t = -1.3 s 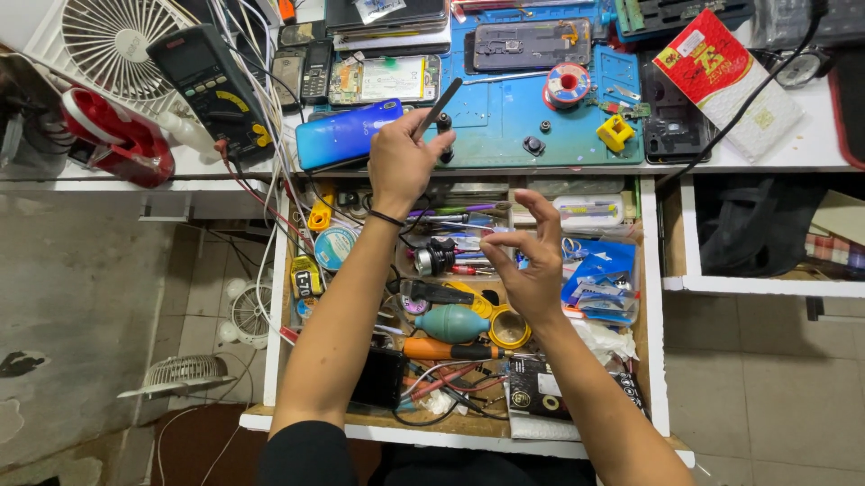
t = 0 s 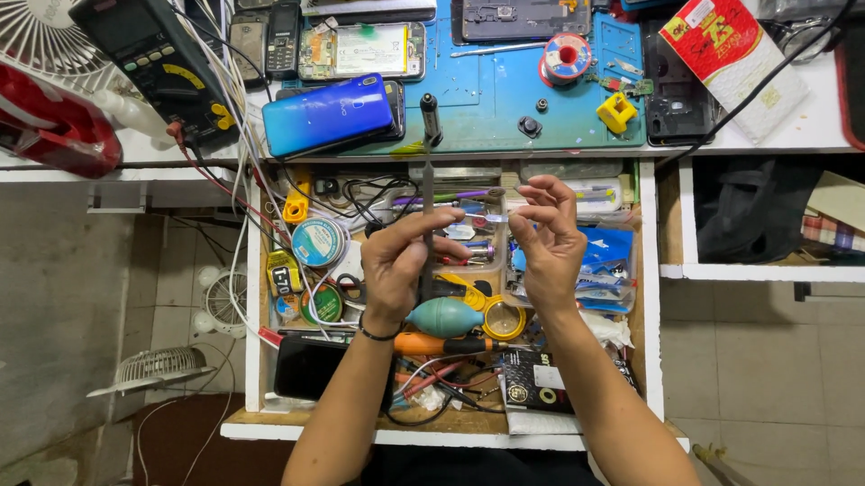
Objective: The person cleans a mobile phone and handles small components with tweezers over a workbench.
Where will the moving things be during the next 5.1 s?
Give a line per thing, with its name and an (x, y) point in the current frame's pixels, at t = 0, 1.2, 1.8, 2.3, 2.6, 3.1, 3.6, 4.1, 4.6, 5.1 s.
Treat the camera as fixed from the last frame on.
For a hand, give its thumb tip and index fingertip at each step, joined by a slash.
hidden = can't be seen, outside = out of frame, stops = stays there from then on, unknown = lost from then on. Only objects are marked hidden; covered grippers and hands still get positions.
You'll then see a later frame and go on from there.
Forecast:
metal tweezers: (427, 223) (458, 196) (458, 197) (457, 198) (460, 200) (460, 195) (463, 200) (463, 204) (448, 203) (498, 215)
tiny phone component: hidden (484, 232) (481, 232) (480, 231) (479, 234) (487, 236) (482, 240) (481, 238) (468, 240) (484, 269)
left hand: (426, 243)/(453, 220) (481, 234)/(480, 227) (476, 235)/(477, 228) (473, 234)/(477, 232) (470, 232)/(479, 231) (477, 233)/(480, 227) (476, 238)/(480, 237) (474, 240)/(477, 236) (466, 240)/(467, 235) (489, 272)/(493, 275)
right hand: (508, 215)/(511, 212) (495, 229)/(487, 245) (488, 233)/(487, 242) (485, 235)/(486, 244) (488, 230)/(488, 242) (499, 229)/(487, 247) (486, 243)/(487, 257) (485, 240)/(484, 256) (472, 237)/(471, 230) (484, 260)/(483, 269)

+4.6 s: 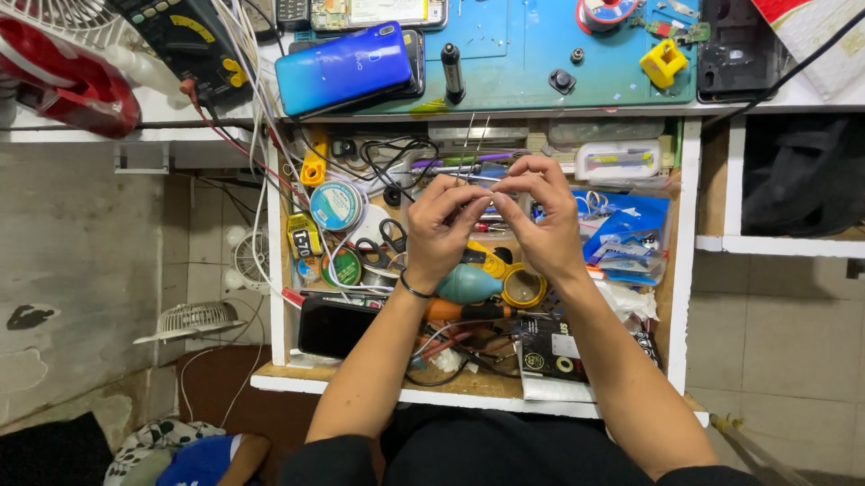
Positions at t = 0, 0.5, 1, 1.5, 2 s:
metal tweezers: (470, 155) (525, 169) (577, 183) (575, 190) (570, 190)
black smartphone: (341, 331) (341, 331) (356, 341) stops
tiny phone component: (491, 197) (507, 228) (538, 210) (570, 193) (562, 193)
left hand: (488, 196)/(489, 191) (512, 232)/(516, 235) (330, 376)/(369, 317) (347, 375)/(370, 307) (369, 381)/(368, 304)
right hand: (495, 193)/(494, 186) (507, 219)/(506, 228) (596, 172)/(585, 182) (584, 179)/(575, 187) (574, 180)/(567, 188)

